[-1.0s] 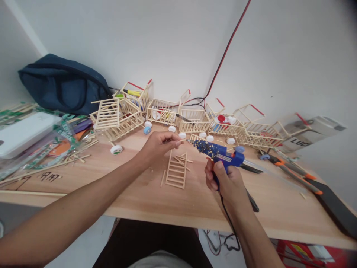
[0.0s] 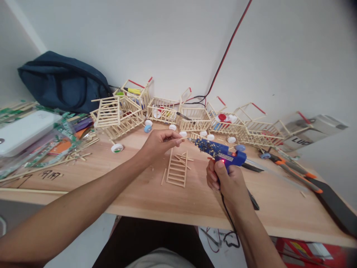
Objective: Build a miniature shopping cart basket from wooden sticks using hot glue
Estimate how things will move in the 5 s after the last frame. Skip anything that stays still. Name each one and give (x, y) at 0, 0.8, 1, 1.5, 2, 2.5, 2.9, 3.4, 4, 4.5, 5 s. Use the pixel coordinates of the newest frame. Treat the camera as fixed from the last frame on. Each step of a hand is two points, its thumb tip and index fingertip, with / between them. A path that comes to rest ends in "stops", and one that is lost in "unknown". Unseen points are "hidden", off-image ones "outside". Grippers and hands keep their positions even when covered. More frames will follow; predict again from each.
blue hot glue gun: (223, 153) (223, 154) (223, 154) (222, 154) (226, 154) (225, 153) (223, 160) (271, 172) (275, 183) stops
short wooden stick: (183, 138) (182, 138) (182, 139) (182, 138) (182, 139) (181, 137) (179, 136) (174, 136) (181, 146) (187, 150) (187, 145)
left hand: (183, 142)/(182, 143) (184, 142)/(181, 141) (184, 142)/(181, 142) (183, 143)/(181, 141) (183, 142)/(181, 142) (183, 138)/(181, 145) (181, 135)/(182, 137) (177, 130)/(175, 131) (185, 141)/(182, 142) (190, 144)/(188, 147) (185, 140)/(184, 142)
right hand: (216, 161)/(215, 178) (216, 160)/(215, 177) (215, 160)/(216, 177) (216, 160)/(216, 178) (222, 159)/(210, 167) (218, 159)/(209, 168) (214, 165)/(216, 157) (269, 178)/(271, 171) (279, 194)/(281, 180) (215, 161)/(211, 156) (187, 152)/(186, 155)

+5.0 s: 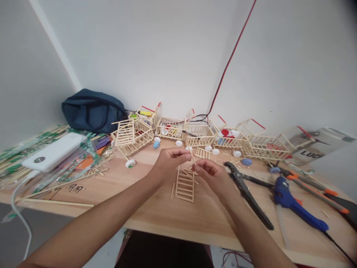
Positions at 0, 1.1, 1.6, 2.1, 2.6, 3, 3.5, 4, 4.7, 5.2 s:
short wooden stick: (194, 160) (199, 159) (196, 160) (198, 160) (205, 162) (202, 163) (202, 163) (200, 162) (201, 158) (198, 156)
ladder-shaped wooden stick panel: (185, 184) (185, 184) (179, 181) (171, 179) (179, 177) (181, 176) (183, 176) (187, 177) (185, 177) (182, 177)
left hand: (192, 155)/(190, 157) (178, 167)/(175, 170) (172, 163)/(173, 161) (171, 160)/(175, 159) (185, 159)/(186, 156) (190, 159)/(189, 158) (191, 161)/(190, 159) (193, 163)/(190, 160) (191, 162)/(189, 160) (186, 159)/(183, 157)
right hand: (194, 166)/(194, 169) (200, 167)/(202, 172) (197, 168)/(199, 172) (202, 168)/(202, 173) (212, 171)/(211, 175) (212, 172)/(208, 174) (211, 172)/(208, 174) (210, 173)/(208, 175) (211, 168)/(210, 171) (206, 163)/(205, 164)

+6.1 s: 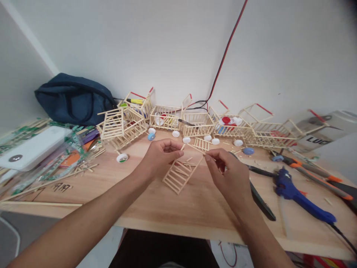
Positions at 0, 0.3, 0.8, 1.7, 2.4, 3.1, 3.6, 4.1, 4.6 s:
ladder-shaped wooden stick panel: (182, 170) (182, 171) (182, 170) (182, 171) (180, 170) (180, 169) (179, 169) (177, 168) (176, 168)
right hand: (207, 157)/(206, 159) (209, 159)/(207, 162) (209, 159)/(207, 163) (209, 160)/(206, 163) (207, 160)/(204, 164) (206, 158)/(203, 160) (205, 158)/(203, 161) (202, 158)/(201, 163) (201, 158)/(199, 162)

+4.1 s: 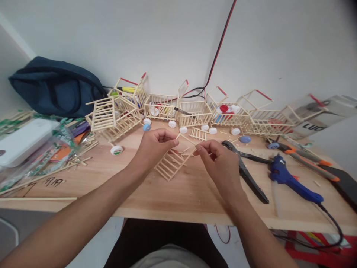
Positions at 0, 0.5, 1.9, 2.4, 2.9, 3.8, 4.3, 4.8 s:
ladder-shaped wooden stick panel: (173, 159) (172, 158) (171, 158) (171, 158) (171, 158) (174, 150) (175, 150) (177, 151)
left hand: (184, 143)/(178, 141) (184, 139)/(177, 140) (182, 139)/(176, 139) (183, 139)/(177, 140) (182, 139)/(177, 139) (188, 150)/(182, 138) (186, 149)/(183, 134) (186, 148)/(183, 134)

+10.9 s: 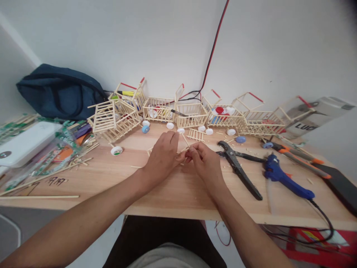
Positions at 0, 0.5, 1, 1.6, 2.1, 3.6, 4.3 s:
left hand: (182, 150)/(181, 142) (181, 150)/(181, 142) (182, 150)/(181, 144) (182, 150)/(181, 144) (184, 148)/(185, 131) (182, 147)/(181, 134) (183, 147)/(180, 135)

